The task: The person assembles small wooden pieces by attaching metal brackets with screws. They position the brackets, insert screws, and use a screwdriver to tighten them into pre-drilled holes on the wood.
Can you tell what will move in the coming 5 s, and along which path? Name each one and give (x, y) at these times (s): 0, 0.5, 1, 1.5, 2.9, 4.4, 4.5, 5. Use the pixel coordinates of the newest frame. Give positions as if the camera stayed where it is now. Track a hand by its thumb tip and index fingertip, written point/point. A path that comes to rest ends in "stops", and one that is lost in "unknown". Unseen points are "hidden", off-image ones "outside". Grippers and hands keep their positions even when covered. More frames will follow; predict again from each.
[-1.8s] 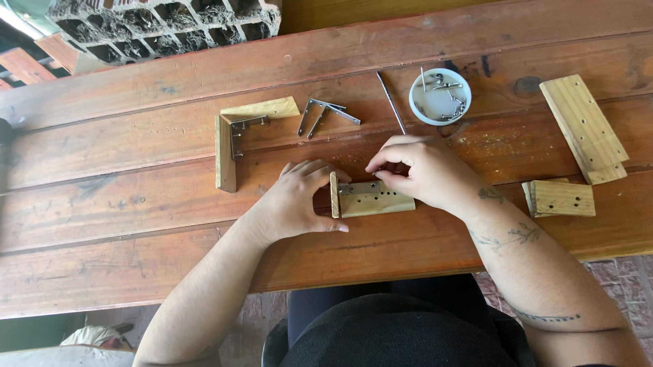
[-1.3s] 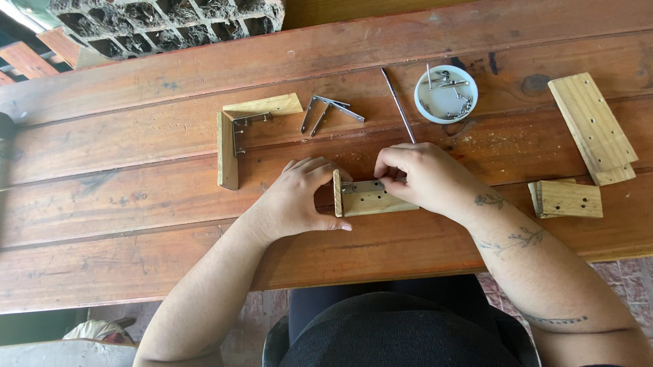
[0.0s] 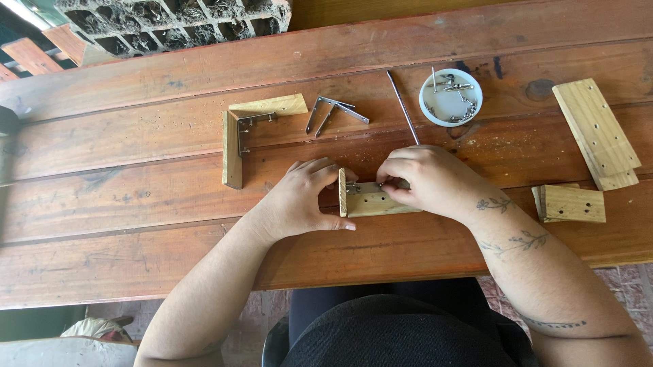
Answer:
green and black screwdriver: (411, 127) (411, 127) (419, 143) (419, 129) (429, 120) (416, 129) stops
small metal screw: (380, 185) (382, 184) (382, 184) (382, 184) (391, 176) (386, 180) stops
left hand: (358, 236)/(345, 183) (357, 235)/(352, 178) (356, 233)/(356, 177) (355, 235)/(356, 175) (356, 233)/(356, 185) stops
right hand: (385, 185)/(383, 183) (402, 173)/(403, 159) (419, 181)/(428, 148) (419, 166)/(436, 131) (431, 109)/(432, 51) (418, 118)/(422, 69) (419, 121)/(424, 72) (420, 125)/(425, 74)

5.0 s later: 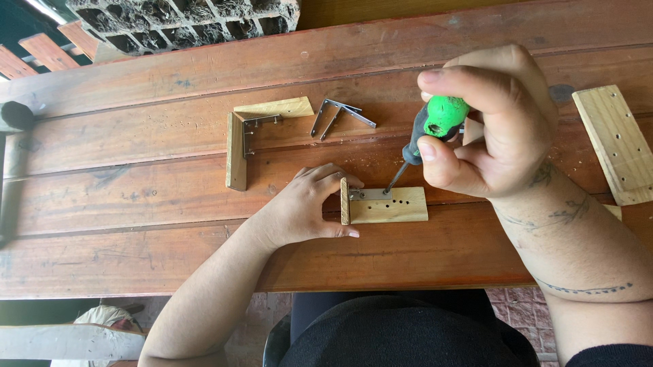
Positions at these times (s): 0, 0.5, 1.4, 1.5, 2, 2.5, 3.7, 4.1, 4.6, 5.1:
green and black screwdriver: (416, 149) (421, 149) (437, 130) (437, 130) (406, 143) (400, 142) (410, 138) (404, 135) (417, 139) (411, 136)
small metal screw: (386, 192) (387, 191) (388, 192) (389, 192) (392, 192) (387, 196) (402, 210) (403, 215) stops
right hand: (426, 133)/(433, 77) (434, 133)/(441, 78) (396, 131)/(431, 90) (397, 121)/(436, 90) (411, 141)/(393, 91) (387, 152)/(383, 96) (415, 134)/(379, 88) (394, 150)/(379, 91) (392, 141)/(395, 102) (408, 137)/(385, 89)

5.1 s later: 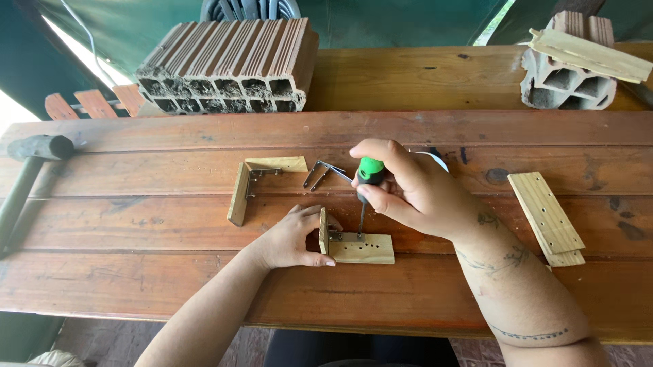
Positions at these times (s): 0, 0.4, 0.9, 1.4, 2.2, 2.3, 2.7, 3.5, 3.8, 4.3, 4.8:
green and black screwdriver: (367, 185) (372, 178) (371, 188) (376, 183) (371, 182) (371, 182) (370, 192) (375, 183) (373, 198) (364, 195) (363, 183)
right hand: (366, 185)/(351, 154) (354, 181)/(366, 155) (374, 181)/(363, 147) (361, 177)/(377, 159) (346, 189)/(360, 144) (347, 183)/(359, 145) (377, 180)/(371, 154) (349, 187)/(379, 160) (351, 191)/(362, 164) (356, 198)/(358, 159) (358, 196)/(355, 153)

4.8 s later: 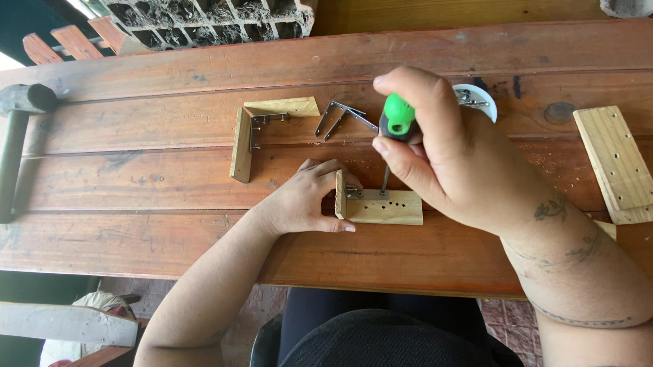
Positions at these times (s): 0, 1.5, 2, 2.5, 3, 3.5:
green and black screwdriver: (394, 133) (467, 156) (427, 156) (438, 164) stops
left hand: (355, 232)/(352, 192) (351, 231)/(356, 191) (354, 240)/(354, 190) (357, 240)/(362, 181) (355, 250)/(364, 183) (346, 236)/(337, 155)
right hand: (385, 149)/(383, 88) (481, 163)/(518, 120) (431, 183)/(425, 193) (438, 201)/(429, 191) (415, 230)/(412, 196) (410, 224)/(412, 194)

